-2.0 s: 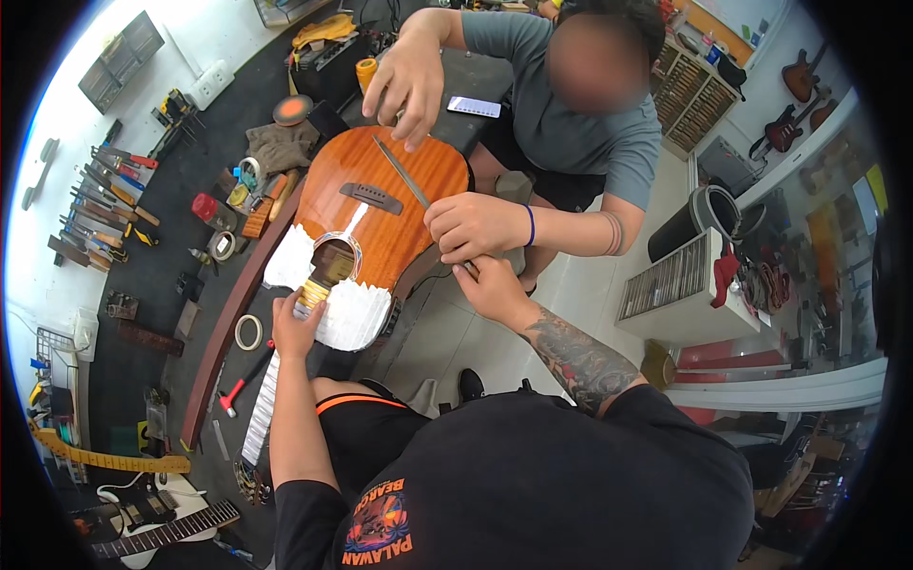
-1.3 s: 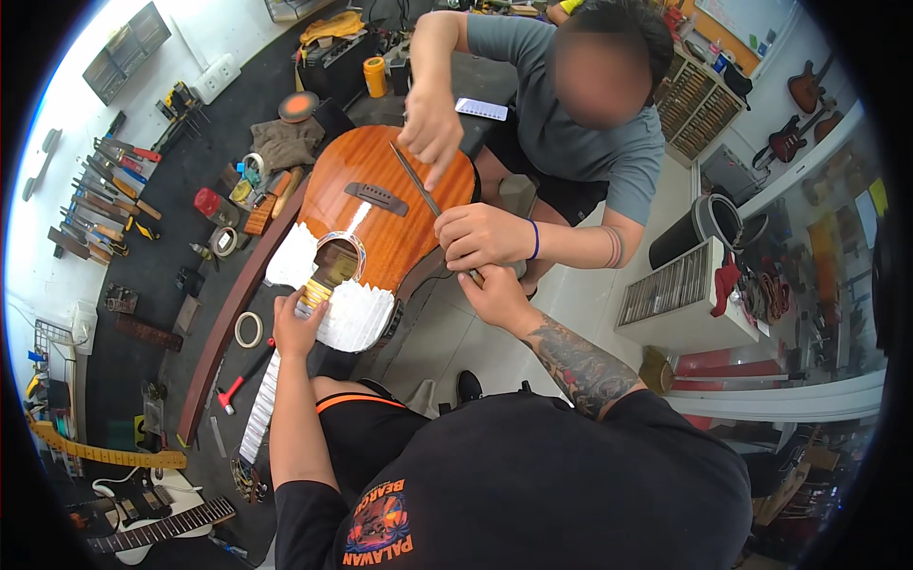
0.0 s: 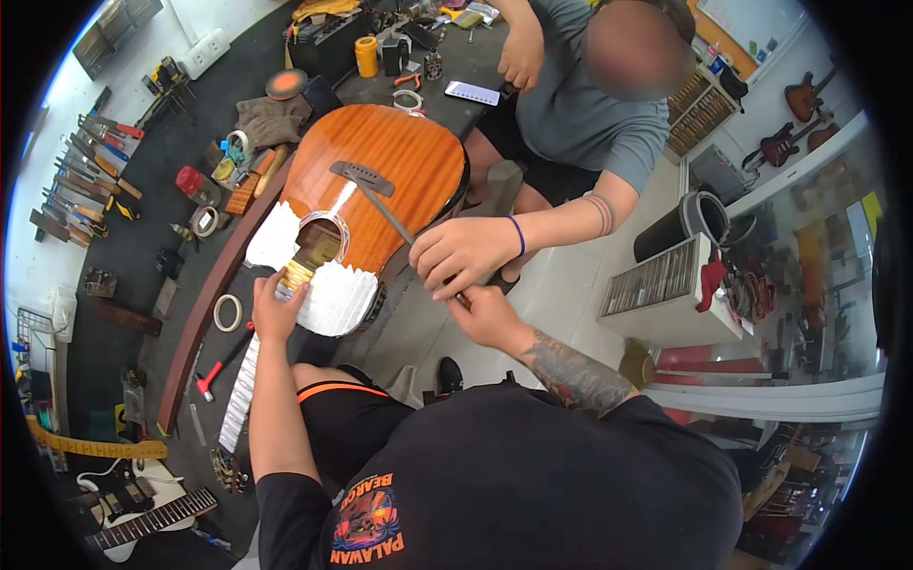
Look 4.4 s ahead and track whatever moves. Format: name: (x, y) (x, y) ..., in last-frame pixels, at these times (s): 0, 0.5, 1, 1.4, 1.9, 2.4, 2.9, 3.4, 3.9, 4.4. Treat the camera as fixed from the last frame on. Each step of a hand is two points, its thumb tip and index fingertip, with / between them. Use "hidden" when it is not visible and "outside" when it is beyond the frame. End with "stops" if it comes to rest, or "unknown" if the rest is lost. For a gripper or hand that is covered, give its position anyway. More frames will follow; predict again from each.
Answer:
long metal file with wooden handle: (405, 235) (385, 268) (398, 294) (391, 316) (385, 315) (370, 318) (401, 224) (504, 96) (498, 98) (456, 36)
right hand: (449, 302)/(449, 297) (448, 340)/(434, 305) (460, 349)/(445, 328) (451, 357)/(436, 335) (449, 359)/(430, 336) (436, 362)/(417, 338) (444, 291)/(439, 262) (507, 110)/(503, 112) (505, 108)/(504, 117) (482, 54)/(462, 56)

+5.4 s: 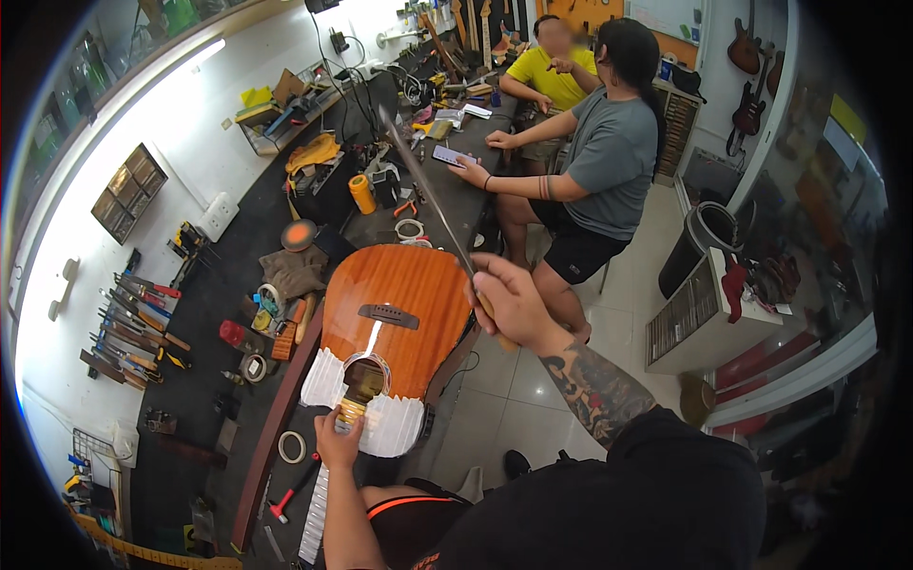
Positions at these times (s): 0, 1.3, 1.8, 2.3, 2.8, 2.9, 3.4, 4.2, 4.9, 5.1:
long metal file with wooden handle: (447, 225) (441, 430) (405, 424) (413, 427) (416, 428) (380, 417) (388, 416) (417, 432) (447, 437) (442, 440)
right hand: (476, 275)/(456, 268) (488, 454)/(466, 439) (451, 445)/(425, 430) (458, 447)/(432, 433) (461, 451)/(433, 436) (432, 444)/(407, 428) (439, 442)/(414, 429) (468, 455)/(441, 439) (497, 461)/(474, 446) (495, 463)/(468, 449)

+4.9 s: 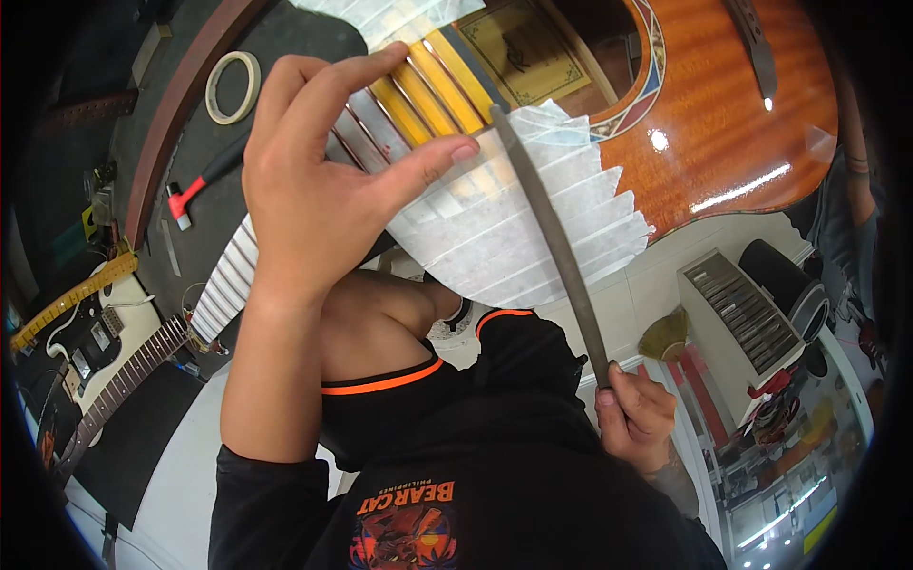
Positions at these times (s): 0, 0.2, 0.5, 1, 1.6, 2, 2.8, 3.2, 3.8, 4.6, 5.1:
long metal file with wooden handle: (562, 256) (551, 254) (547, 247) (509, 177) (526, 188) (523, 157) (575, 247) (534, 172) (552, 213) (492, 126) (507, 132)
left hand: (445, 150)/(394, 56) (444, 150)/(391, 56) (446, 149)/(392, 58) (437, 148)/(386, 59) (446, 146)/(401, 56) (449, 142)/(397, 55) (478, 138)/(392, 65) (482, 145)/(388, 65) (477, 144)/(393, 64) (472, 144)/(387, 66) (455, 127)/(395, 41)
right hand: (598, 392)/(604, 361) (592, 387)/(595, 358) (585, 387)/(586, 356) (573, 342)/(567, 296) (569, 348)/(567, 306) (589, 328)/(588, 269) (590, 389)/(593, 358) (575, 330)/(568, 286) (578, 348)/(577, 312) (564, 296)/(556, 241) (582, 297)/(581, 236)

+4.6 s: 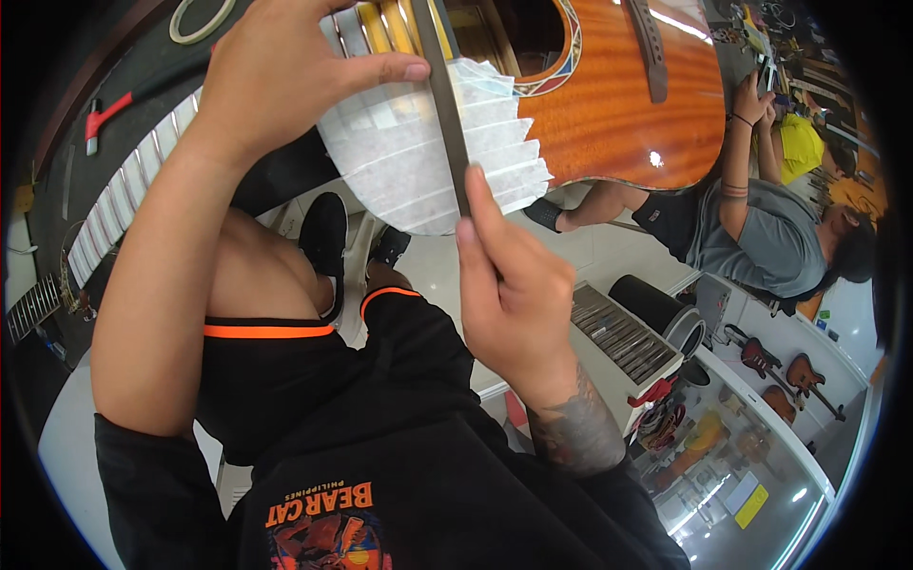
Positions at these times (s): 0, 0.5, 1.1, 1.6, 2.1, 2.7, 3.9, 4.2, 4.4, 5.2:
long metal file with wooden handle: (439, 78) (460, 74) (465, 203) (482, 206) (459, 116) (444, 74) (511, 170) (495, 202) (497, 207) (475, 108)
left hand: (425, 80)/(377, 9) (411, 69)/outside (420, 81)/(388, 3) (410, 83)/outside (413, 86)/outside (410, 87)/(400, 1) (414, 79)/(402, 0) (422, 74)/outside stops
right hand: (470, 245)/(472, 182) (493, 235)/(500, 170) (484, 335)/(493, 291) (501, 349)/(505, 309) (491, 279)/(490, 215) (481, 252)/(480, 183) (525, 323)/(533, 279) (522, 341)/(523, 305) (518, 347)/(520, 311) (505, 277)/(500, 216)

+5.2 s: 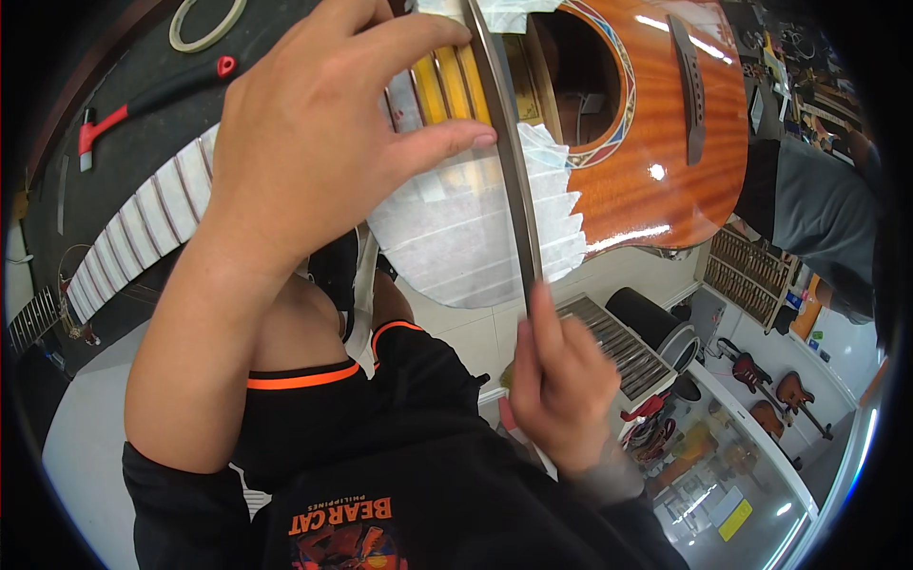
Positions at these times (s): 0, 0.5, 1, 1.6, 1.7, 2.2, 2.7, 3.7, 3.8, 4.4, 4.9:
long metal file with wooden handle: (512, 160) (515, 200) (497, 220) (472, 139) (471, 124) (470, 128) (468, 131) (470, 150) (487, 219) (493, 222) (491, 203)
left hand: (466, 139)/(464, 40) (466, 139)/(465, 42) (449, 139)/(453, 45) (436, 128)/(435, 35) (431, 126)/(427, 34) (443, 130)/(433, 35) unknown
right hand: (528, 335)/(533, 285) (528, 358)/(536, 314) (512, 370)/(523, 322) (508, 333)/(517, 273) (506, 320)/(512, 259) (504, 329)/(512, 262) (498, 331)/(507, 262) (500, 345)/(510, 280) (507, 381)/(521, 333) (513, 370)/(521, 331) (512, 369)/(525, 316)

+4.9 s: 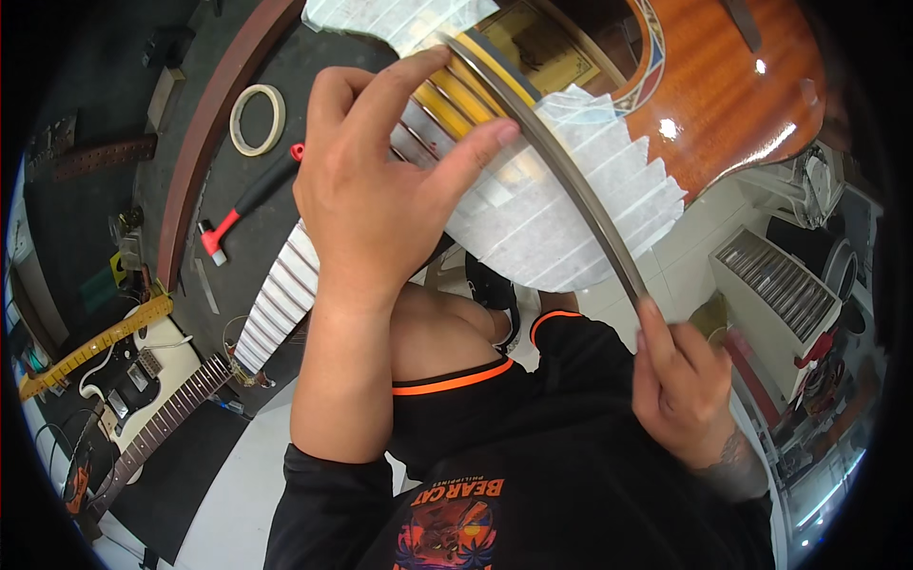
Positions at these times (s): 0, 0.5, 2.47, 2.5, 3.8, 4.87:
long metal file with wooden handle: (571, 175) (547, 153) (525, 110) (550, 132) (540, 156) (624, 213)
left hand: (493, 137)/(434, 63) (489, 139)/(430, 64) (486, 138)/(424, 66) (487, 139)/(425, 66) (467, 127)/(411, 61) (485, 124)/(429, 53)
right hand: (644, 337)/(632, 282) (635, 317)/(620, 255) (632, 301)/(616, 249) (638, 312)/(625, 266) (629, 321)/(616, 268) (668, 356)/(666, 325)

